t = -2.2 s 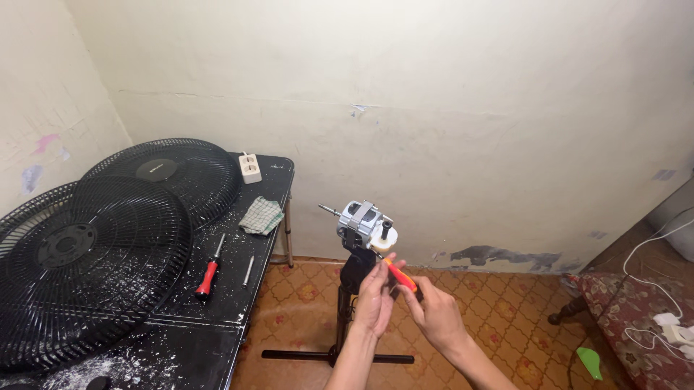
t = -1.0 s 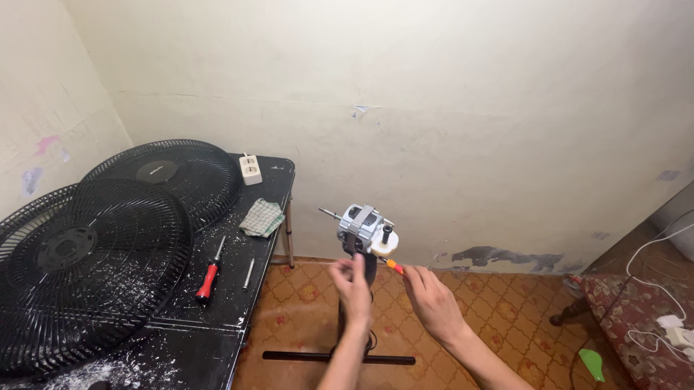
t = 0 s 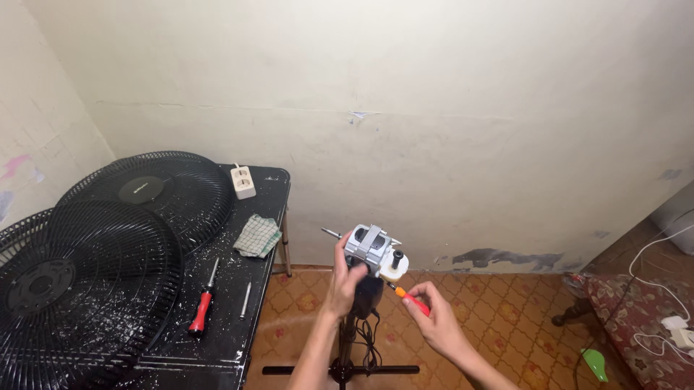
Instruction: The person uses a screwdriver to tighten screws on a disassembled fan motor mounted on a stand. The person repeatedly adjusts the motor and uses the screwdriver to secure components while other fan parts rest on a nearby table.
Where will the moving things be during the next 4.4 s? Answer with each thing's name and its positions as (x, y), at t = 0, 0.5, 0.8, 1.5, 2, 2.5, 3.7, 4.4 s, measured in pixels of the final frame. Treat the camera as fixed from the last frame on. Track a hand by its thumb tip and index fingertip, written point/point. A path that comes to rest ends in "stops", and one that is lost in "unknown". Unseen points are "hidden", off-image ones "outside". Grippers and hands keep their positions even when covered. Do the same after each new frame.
orange and red screwdriver: (411, 300) (414, 303) (407, 301) (415, 304) (411, 301) (402, 302) (391, 303) (401, 351)
fan motor on black stand: (371, 251) (369, 257) (370, 256) (370, 257) (371, 259) (370, 263) (369, 265) (371, 274)
left hand: (364, 264)/(350, 232) (382, 278)/(345, 242) (380, 281)/(347, 240) (381, 285)/(349, 242) (382, 289)/(350, 245) (378, 290)/(349, 248) (378, 299)/(335, 256) (395, 379)/(382, 356)
right hand: (404, 300)/(409, 295) (421, 316)/(424, 302) (418, 309)/(421, 297) (419, 315)/(423, 303) (412, 312)/(420, 300) (400, 308)/(408, 310) (393, 311)/(396, 301) (396, 338)/(400, 335)

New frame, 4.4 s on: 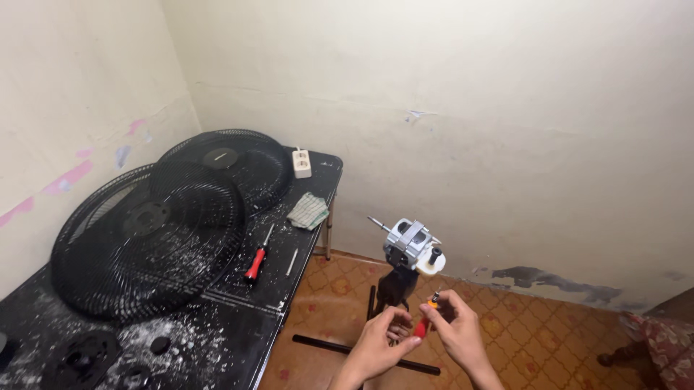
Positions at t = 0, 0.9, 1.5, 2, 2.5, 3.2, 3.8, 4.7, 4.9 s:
orange and red screwdriver: (426, 319) (293, 266) (281, 246) (284, 251) stops
fan motor on black stand: (410, 247) (418, 244) (415, 244) (414, 245) (416, 242) (437, 225) (422, 234) (432, 238) (431, 238)
small black wired capacitor: hidden hidden hidden hidden hidden (453, 261) (453, 261) (446, 280) (442, 278)
left hand: (416, 339)/(408, 318) (294, 279)/(286, 271) (280, 256)/(274, 253) (314, 255)/(305, 244) (433, 275)/(405, 251) (435, 267)/(433, 236) (428, 272)/(425, 246) (428, 278)/(408, 244) (417, 278)/(402, 251)
right hand: (424, 307)/(428, 305) (424, 275)/(448, 238) (420, 271)/(436, 244) (431, 284)/(466, 239) (411, 299)/(410, 274) (406, 279)/(424, 255) (399, 286)/(415, 262) (446, 285)/(441, 274) (450, 289)/(445, 281)

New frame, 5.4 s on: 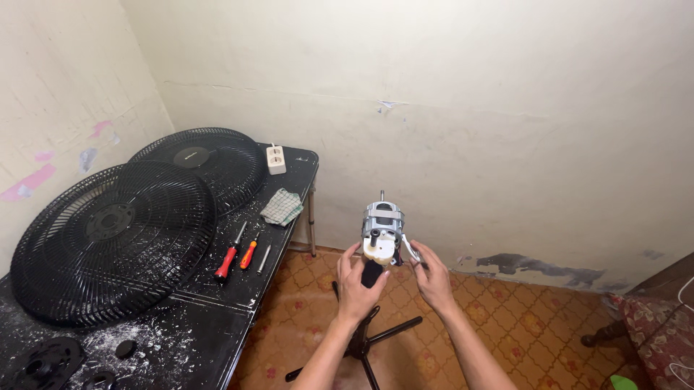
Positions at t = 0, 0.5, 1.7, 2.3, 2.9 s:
small black wired capacitor: (398, 258) (398, 258) (415, 275) (416, 265) (396, 268)
left hand: (386, 274)/(373, 252) (386, 265)/(382, 246) (384, 269)/(377, 248) (381, 269)/(377, 250) (388, 265)/(389, 246)
right hand: (412, 258)/(414, 242) (412, 250)/(403, 240) (425, 272)/(423, 262) (418, 271)/(417, 255) (398, 279)/(410, 248)

